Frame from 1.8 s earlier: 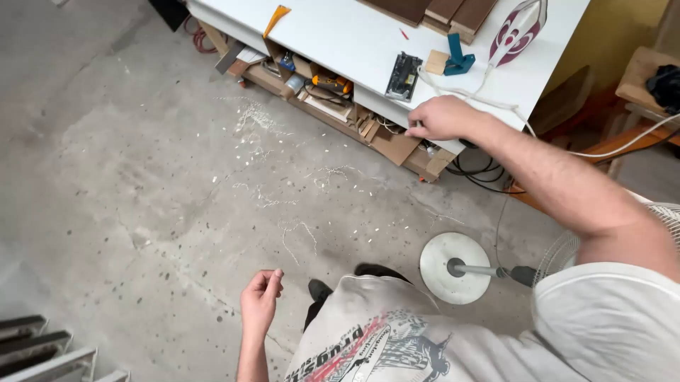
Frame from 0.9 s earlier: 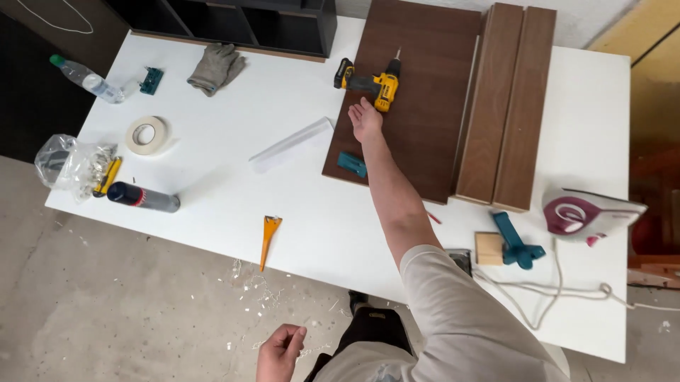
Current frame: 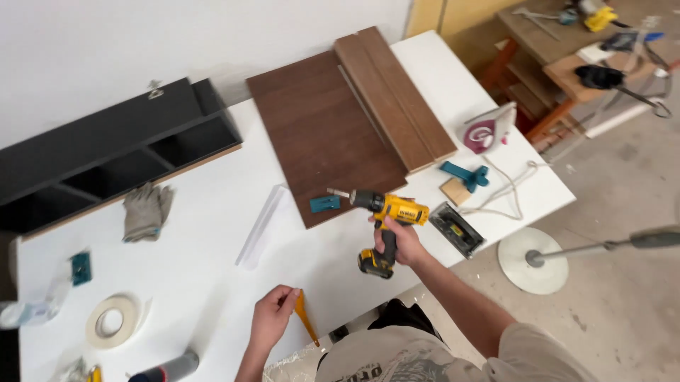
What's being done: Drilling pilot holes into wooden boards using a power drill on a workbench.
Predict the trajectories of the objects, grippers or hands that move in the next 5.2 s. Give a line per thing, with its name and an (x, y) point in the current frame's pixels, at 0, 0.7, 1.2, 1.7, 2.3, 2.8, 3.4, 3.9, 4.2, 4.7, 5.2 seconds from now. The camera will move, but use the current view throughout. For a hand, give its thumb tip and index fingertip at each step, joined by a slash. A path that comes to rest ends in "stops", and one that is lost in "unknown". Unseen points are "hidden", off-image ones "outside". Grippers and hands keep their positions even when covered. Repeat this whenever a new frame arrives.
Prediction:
yellow and black cordless drill: (389, 216) outside outside outside outside outside outside outside stops
left hand: (297, 292)/(295, 304) (621, 381)/(618, 371) outside outside outside outside outside outside outside outside outside
right hand: (385, 218)/(372, 223) outside outside outside outside outside outside outside outside outside outside

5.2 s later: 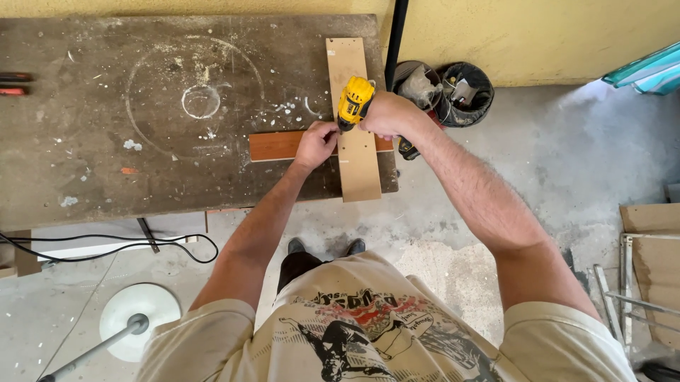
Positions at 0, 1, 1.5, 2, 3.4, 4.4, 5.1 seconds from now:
yellow and black cordless drill: (356, 103) (357, 98) (354, 103) (386, 110) (386, 104) (387, 96) (386, 94)
left hand: (337, 135)/(340, 128) (339, 136)/(340, 126) (340, 134)/(340, 130) (340, 129)/(333, 128) (367, 142)/(363, 128) (367, 141)/(366, 125) (368, 141)/(366, 124)
right hand: (361, 127)/(375, 134) (361, 126)/(375, 133) (358, 131)/(373, 138) (381, 134)/(395, 138) (390, 128)/(400, 134) (388, 123)/(400, 130) (389, 121)/(402, 129)

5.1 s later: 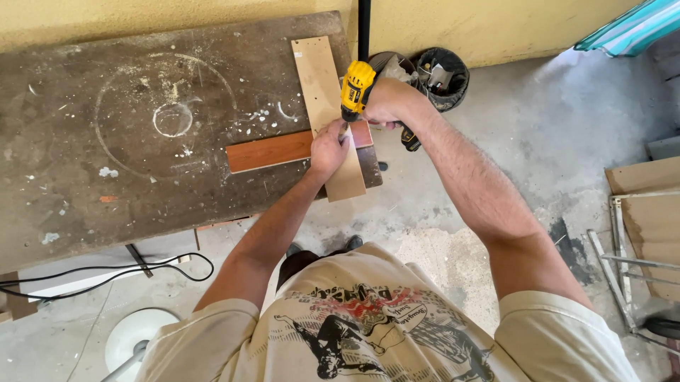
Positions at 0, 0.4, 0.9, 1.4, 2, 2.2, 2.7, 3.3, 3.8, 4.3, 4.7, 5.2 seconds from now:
yellow and black cordless drill: (358, 90) (356, 90) (364, 97) (387, 97) (361, 100) (361, 113) (344, 124) (331, 118) (331, 112) (330, 106) (332, 107) (335, 113)
left hand: (349, 138)/(345, 121) (350, 137)/(345, 120) (346, 129)/(345, 125) (282, 119)/(284, 122) (312, 125)/(307, 124) (276, 124)/(269, 121) (321, 157)/(321, 145) (321, 159)/(321, 147) (343, 110)/(336, 101) (340, 104)/(334, 98) (341, 104)/(333, 97) (310, 130)/(316, 122)
right hand: (365, 116)/(379, 123) (365, 117)/(379, 124) (367, 123)/(382, 130) (377, 124)/(389, 128) (353, 127)/(365, 130) (356, 138)/(370, 141) (344, 150)/(358, 152) (337, 144)/(352, 146) (337, 141)/(350, 143) (336, 138)/(351, 142) (336, 139)/(351, 142) (341, 140)/(359, 147)

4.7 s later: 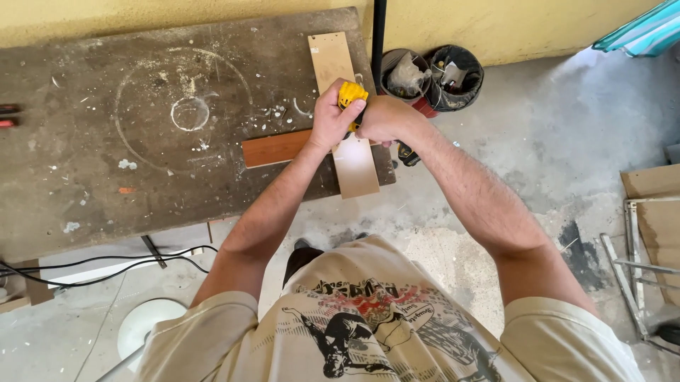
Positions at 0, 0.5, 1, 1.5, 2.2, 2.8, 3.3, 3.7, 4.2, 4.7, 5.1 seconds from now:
yellow and black cordless drill: (354, 102) (358, 108) (376, 104) (391, 116) (375, 112) (377, 108) (376, 104) (376, 103) (385, 108) (427, 126) (457, 181)
left hand: (363, 99)/(355, 92) (329, 125)/(335, 117) (335, 138)/(328, 134) (356, 146)/(359, 136) (357, 146)/(358, 141) (382, 104)/(381, 94) (381, 96)/(381, 86) (384, 93)/(381, 84) (357, 143)/(359, 137) (308, 120)/(308, 120) (337, 133)/(358, 125)
right hand: (357, 134)/(371, 137) (362, 135)/(380, 142) (372, 131)/(386, 136) (387, 144)/(401, 142) (376, 136)/(390, 136) (366, 135)/(385, 132) (379, 130)/(390, 133) (379, 130)/(396, 136) (388, 135)/(406, 140) (411, 144)/(425, 151) (439, 189)/(448, 199)

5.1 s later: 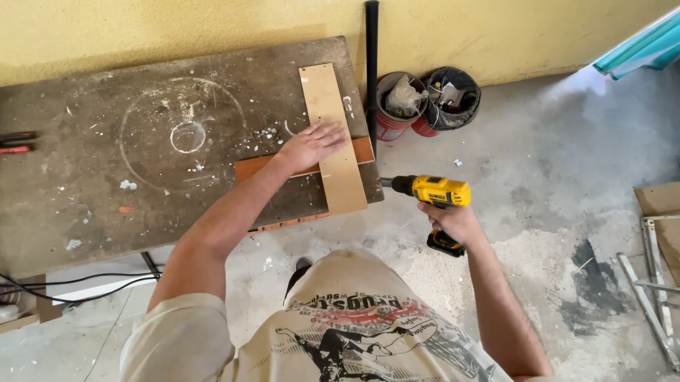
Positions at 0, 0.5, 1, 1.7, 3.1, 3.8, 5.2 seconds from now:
yellow and black cordless drill: (438, 195) (464, 233) (441, 225) (377, 128) (365, 116) (366, 113) (364, 121)
light beige wooden board: (333, 138) (324, 73) (315, 78) stops
left hand: (325, 151)/(345, 143) (311, 91)/(341, 59) (347, 114)/(349, 104) (342, 151)/(355, 146) (370, 99)/(375, 100) (370, 94)/(376, 94) (355, 156)/(352, 148)
right hand: (420, 204)/(429, 214) (445, 240)/(452, 245) (426, 234)/(432, 240) (370, 149)/(386, 139) (374, 135)/(381, 146) (377, 138)/(386, 145) (372, 140)/(385, 147)

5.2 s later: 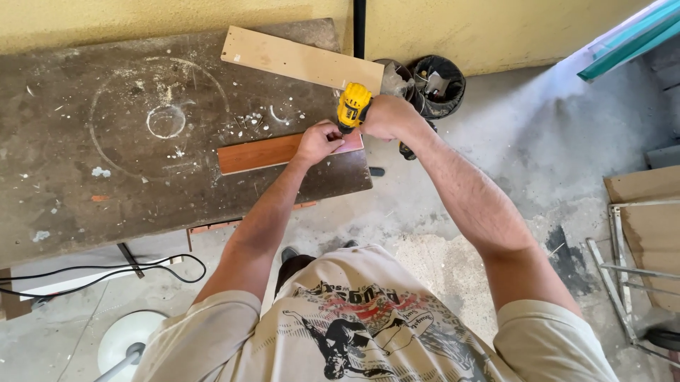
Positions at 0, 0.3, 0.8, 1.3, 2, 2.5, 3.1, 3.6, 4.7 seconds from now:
yellow and black cordless drill: (354, 107) (350, 108) (362, 109) (364, 133) (242, 134) (235, 131) (219, 131) (212, 130) (211, 129)
left hand: (344, 144)/(340, 136) (344, 144)/(340, 138) (343, 136)/(342, 130) (255, 126)/(252, 118) (234, 163)/(243, 150) (240, 161)/(246, 151) (211, 114)/(226, 108) (205, 115)/(222, 111) (203, 112)/(219, 107)
right hand: (362, 127)/(375, 135) (366, 128)/(376, 133) (359, 130)/(378, 128) (351, 154)/(363, 159) (248, 158)/(261, 152) (240, 157)/(257, 149) (236, 155)/(248, 162) (226, 149)/(240, 160) (240, 147)/(247, 159)

